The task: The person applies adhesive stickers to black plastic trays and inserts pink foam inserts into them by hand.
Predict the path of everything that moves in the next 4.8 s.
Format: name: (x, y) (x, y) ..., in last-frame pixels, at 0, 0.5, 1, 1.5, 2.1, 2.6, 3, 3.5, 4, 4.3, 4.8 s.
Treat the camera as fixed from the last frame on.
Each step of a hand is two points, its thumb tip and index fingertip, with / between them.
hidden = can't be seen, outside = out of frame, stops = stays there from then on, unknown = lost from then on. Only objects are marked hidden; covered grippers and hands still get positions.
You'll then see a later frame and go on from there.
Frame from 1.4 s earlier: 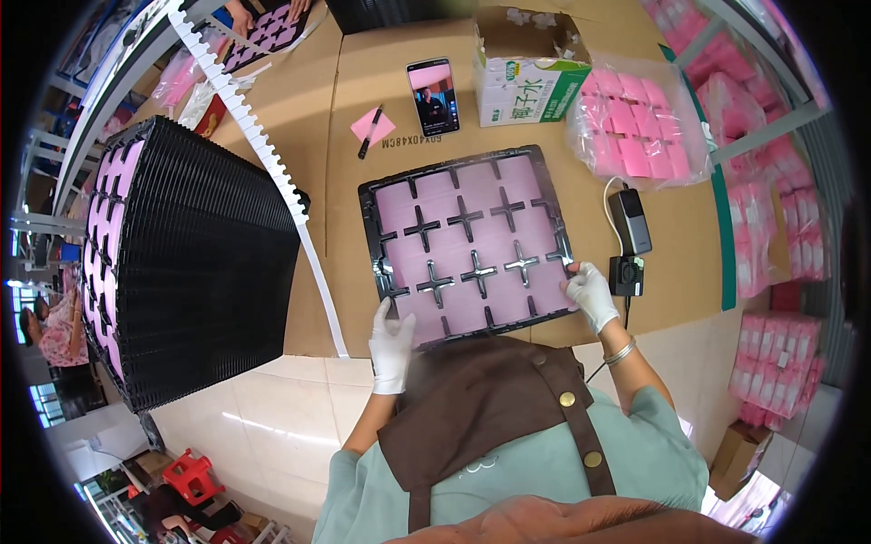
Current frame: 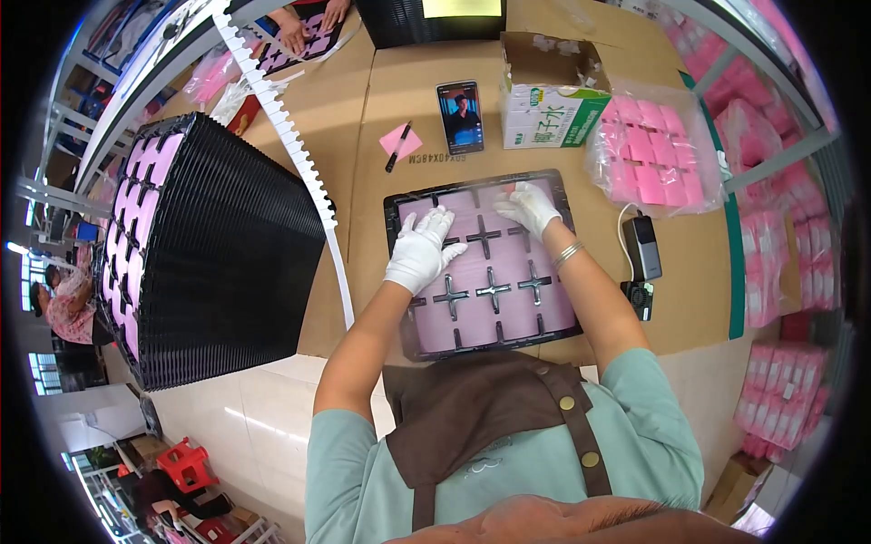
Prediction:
left hand: (462, 247)/(449, 214) (499, 255)/(478, 219) (473, 253)/(455, 220) (438, 252)/(419, 220) (442, 257)/(432, 233) (467, 251)/(456, 225) (471, 289)/(458, 251) (471, 311)/(463, 271) (473, 323)/(464, 288) (481, 315)/(468, 288) (484, 317)/(469, 286)
right hand: (509, 195)/(504, 190) (529, 189)/(523, 186) (548, 184)/(543, 177) (550, 189)/(547, 182) (540, 206)/(536, 193) (506, 248)/(510, 224) unknown

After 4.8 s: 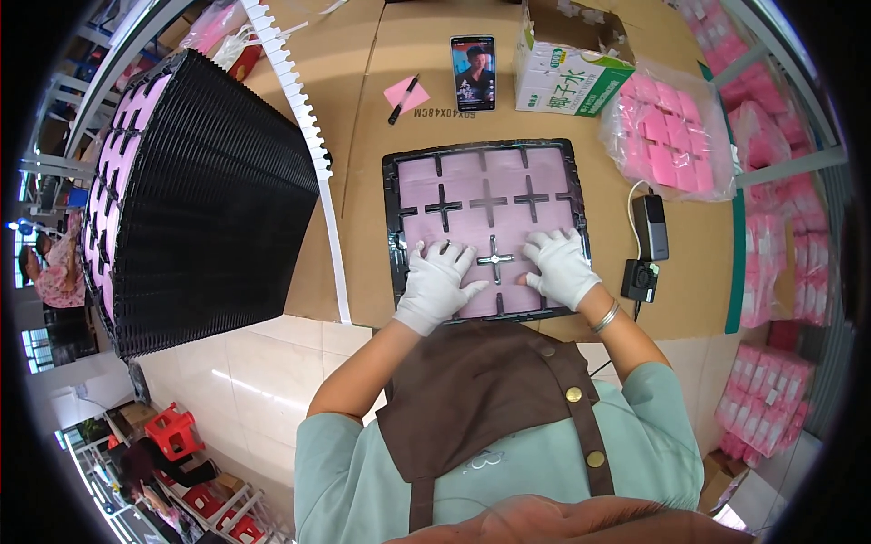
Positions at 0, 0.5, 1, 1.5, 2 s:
left hand: (483, 283)/(470, 249) (476, 280)/(467, 240) (483, 273)/(470, 231) (495, 248)/(469, 206) (487, 276)/(467, 230)
right hand: (522, 280)/(529, 251) (521, 270)/(526, 241) (513, 267)/(515, 229) stops

